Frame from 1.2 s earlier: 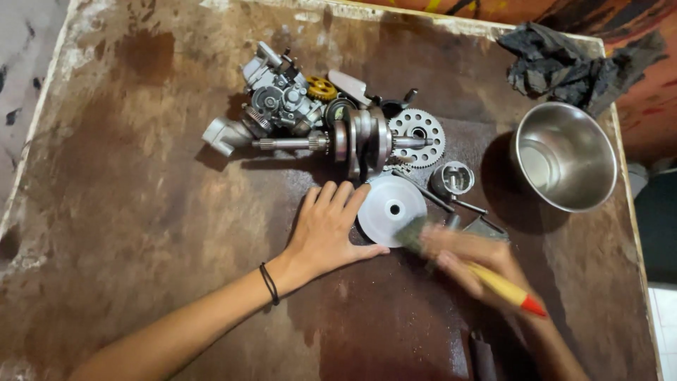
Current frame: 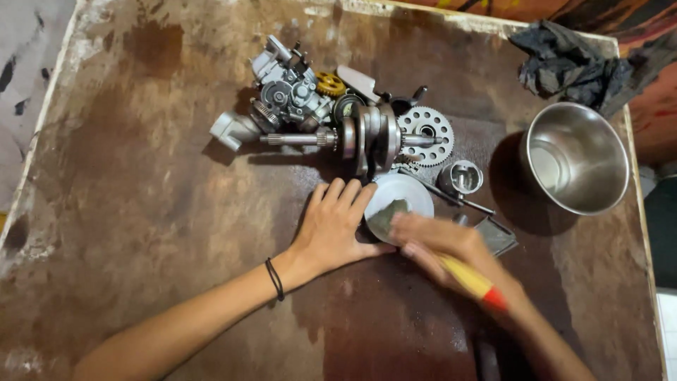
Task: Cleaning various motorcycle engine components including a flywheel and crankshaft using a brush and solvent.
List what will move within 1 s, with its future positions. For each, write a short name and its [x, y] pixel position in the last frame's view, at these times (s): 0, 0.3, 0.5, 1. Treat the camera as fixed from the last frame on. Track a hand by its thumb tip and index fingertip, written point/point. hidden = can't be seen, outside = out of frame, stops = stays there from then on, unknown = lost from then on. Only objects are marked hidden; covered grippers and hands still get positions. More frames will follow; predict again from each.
paintbrush with yellow and red handle: [442, 260] [435, 265] [442, 239] [429, 242]
right hand: [411, 239]/[400, 223] [404, 246]/[392, 232] [410, 227]/[401, 214] [395, 229]/[384, 216]

